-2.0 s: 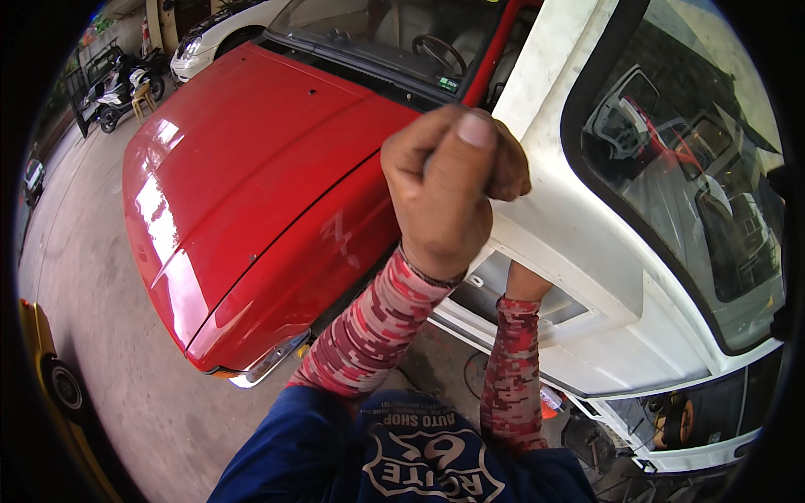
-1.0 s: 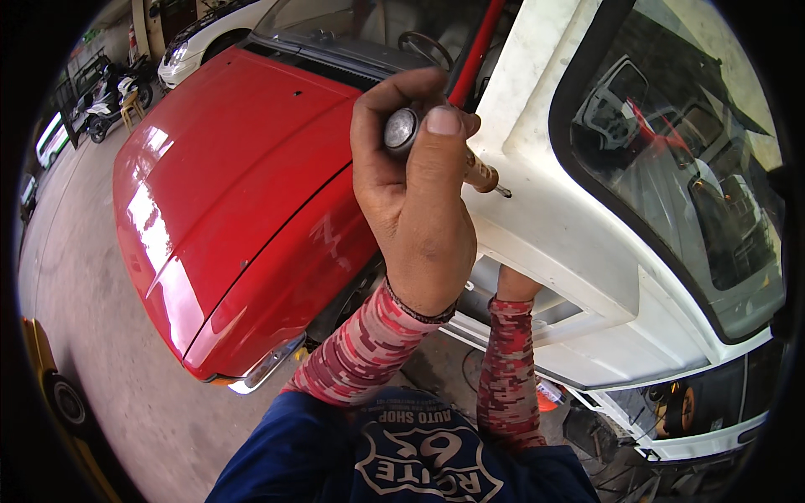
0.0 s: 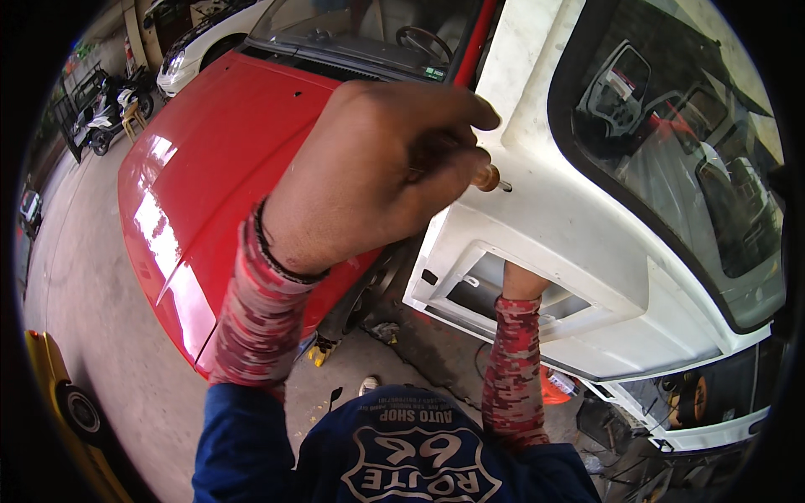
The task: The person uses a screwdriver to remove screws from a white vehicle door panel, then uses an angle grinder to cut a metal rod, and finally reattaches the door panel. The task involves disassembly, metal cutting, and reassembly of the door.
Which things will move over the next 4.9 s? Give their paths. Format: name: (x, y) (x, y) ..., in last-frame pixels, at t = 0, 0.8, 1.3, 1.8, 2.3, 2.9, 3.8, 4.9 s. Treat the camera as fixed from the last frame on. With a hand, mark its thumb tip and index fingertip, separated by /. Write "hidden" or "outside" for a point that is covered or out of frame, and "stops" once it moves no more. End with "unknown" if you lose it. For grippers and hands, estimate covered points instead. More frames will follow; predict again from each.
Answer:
screwdriver with amber handle: (478, 174) (484, 165) (487, 168) (487, 176) (482, 181) (478, 176) (500, 181) (482, 175)
left hand: (459, 157)/(466, 144) (469, 165)/(482, 150) (469, 163)/(489, 154) (455, 170)/(473, 161) (459, 194)/(474, 173) (445, 183)/(470, 170) (469, 178)/(488, 171) (455, 182)/(475, 171)
right hand: (499, 231)/(522, 215) (515, 230)/(539, 221) (510, 232)/(532, 221) (508, 232)/(531, 221) (499, 232)/(524, 217) (498, 223)/(523, 208) (497, 231)/(519, 212) (499, 232)/(517, 213)

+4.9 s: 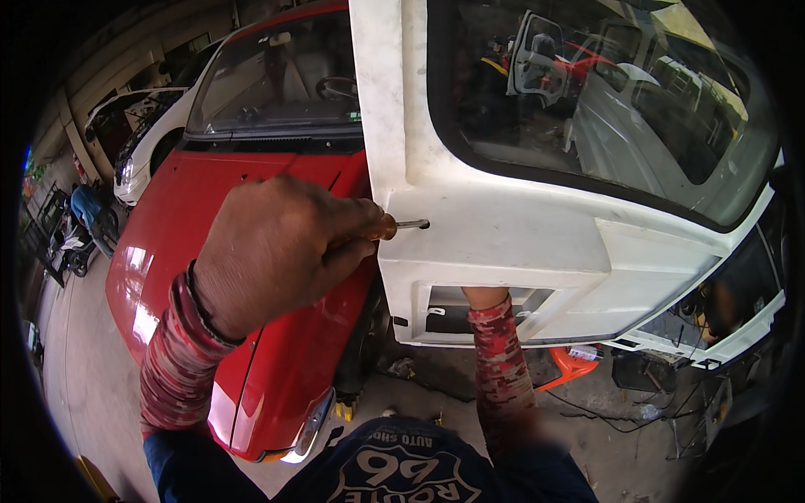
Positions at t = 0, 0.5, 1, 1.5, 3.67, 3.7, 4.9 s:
screwdriver with amber handle: (382, 228) (389, 225) (387, 224) (385, 223) (358, 198) (351, 193) (331, 335)
small white plastic clip: hidden hidden hidden hidden (480, 309) (480, 311) (501, 341)
left hand: (361, 242)/(376, 226) (360, 243)/(376, 215) (361, 245)/(382, 216) (357, 238)/(379, 213) (325, 197)/(339, 178) (319, 189)/(333, 168) (272, 251)/(266, 187)
right hand: (446, 252)/(456, 229) (445, 257)/(456, 234) (447, 255)/(458, 232) (449, 257)/(460, 234) (489, 314)/(485, 295) (488, 319)/(486, 298) (513, 346)/(500, 329)

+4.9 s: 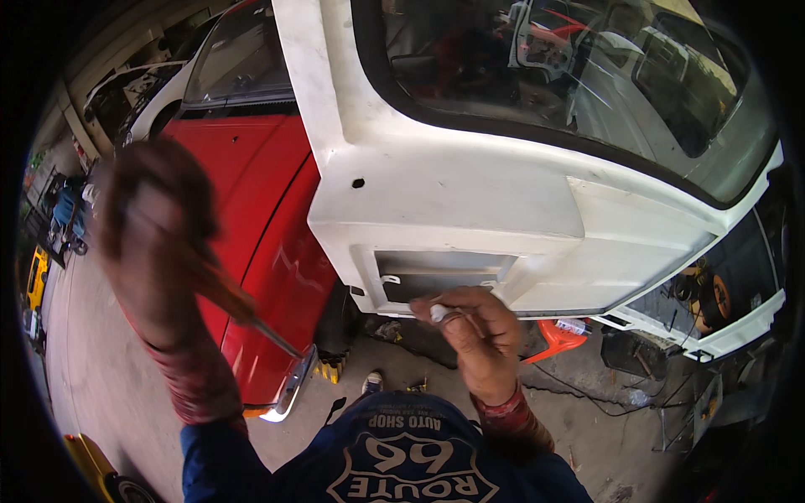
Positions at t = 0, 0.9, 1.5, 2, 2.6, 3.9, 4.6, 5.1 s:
screwdriver with amber handle: (224, 292) (428, 378) (498, 367) (519, 359) (542, 355) (499, 338) (497, 320) (489, 328)
small white plastic clip: (439, 312) (409, 353) (435, 308) (444, 275) hidden hidden hidden hidden
left hand: (163, 211)/(172, 152) (402, 367)/(409, 348) (424, 317)/(434, 303) (440, 282)/(441, 270) (408, 188)/(386, 179) (442, 211)/(429, 191) (451, 203)/(442, 182) (442, 209)/(431, 188)
right hand: (450, 320)/(440, 298) (409, 372)/(392, 351) (535, 359)/(472, 375) (539, 358)/(498, 367) (552, 354)/(522, 358) (512, 336)/(486, 342) (510, 317)/(486, 314) (507, 332)/(475, 324)

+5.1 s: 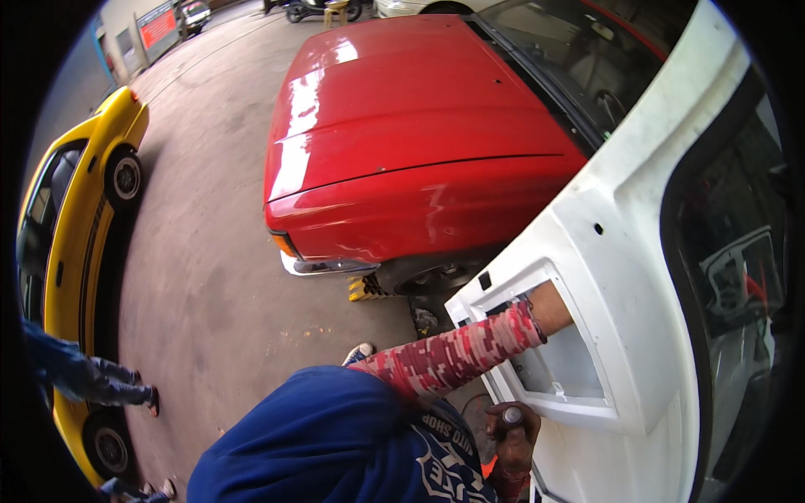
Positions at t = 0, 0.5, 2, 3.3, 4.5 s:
screwdriver with amber handle: (509, 419) (519, 413) (486, 411) (485, 427) (498, 332)
left hand: (589, 304)/(598, 282) (599, 302)/(608, 280) (582, 306)/(592, 283) (507, 357)/(532, 345) (340, 298)/(353, 309)
right hand: (516, 437)/(504, 404) (523, 427)/(504, 408) (500, 425)/(472, 402) (486, 442)/(482, 422) (499, 346)/(512, 323)

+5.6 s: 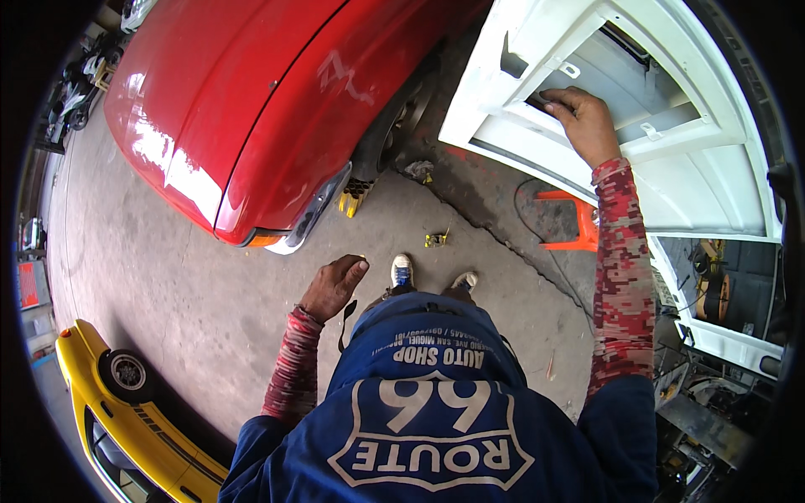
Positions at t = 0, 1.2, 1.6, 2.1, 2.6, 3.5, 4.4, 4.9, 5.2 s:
small white plastic clip: hidden hidden hidden hidden hidden hidden (554, 447) (570, 460) (572, 467)
door latch mechanism with metal rod and yellow clips: (436, 239) (436, 239) (436, 239) (433, 238) (402, 273) (492, 455) (554, 474) (570, 480) (572, 485)
left hand: (365, 262)/(361, 265) (383, 314)/(374, 310) (389, 330)/(374, 324) (389, 339)/(372, 335) (383, 341)/(380, 339) (481, 397)/(493, 392) (548, 439)/(565, 444) (569, 457)/(583, 460) (572, 464)/(583, 467)
right hand: (550, 104)/(546, 95) (469, 254)/(472, 258) (453, 241)/(456, 245) (451, 225)/(448, 230) (421, 241)/(417, 248) (490, 416)/(483, 414) (546, 453)/(543, 454) (560, 464)/(554, 464) (562, 473)/(561, 472)

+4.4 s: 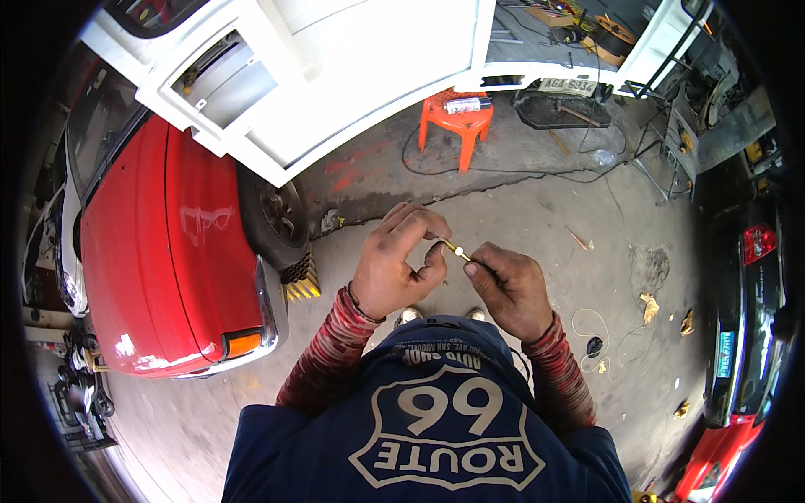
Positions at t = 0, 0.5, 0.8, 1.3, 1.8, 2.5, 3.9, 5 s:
small white plastic clip: (459, 251) (531, 248) (566, 256) hidden hidden hidden hidden hidden
door latch mechanism with metal rod and yellow clips: (484, 272) (566, 265) (606, 271) (694, 249) (690, 202) (708, 207) (716, 234) (692, 246)
left hand: (434, 250)/(442, 232) (510, 245)/(522, 227) (549, 251)/(562, 237) (700, 210)/(699, 173) (683, 116)/(683, 114) (681, 226)/(681, 201) (689, 258)/(687, 240) (687, 266)/(672, 255)
right hand: (470, 268)/(480, 273) (534, 266)/(540, 276) (574, 277)/(580, 278) (683, 245)/(666, 254) (700, 220)/(685, 225) (716, 219)/(704, 225) (732, 229)/(719, 234) (694, 238)/(675, 242)

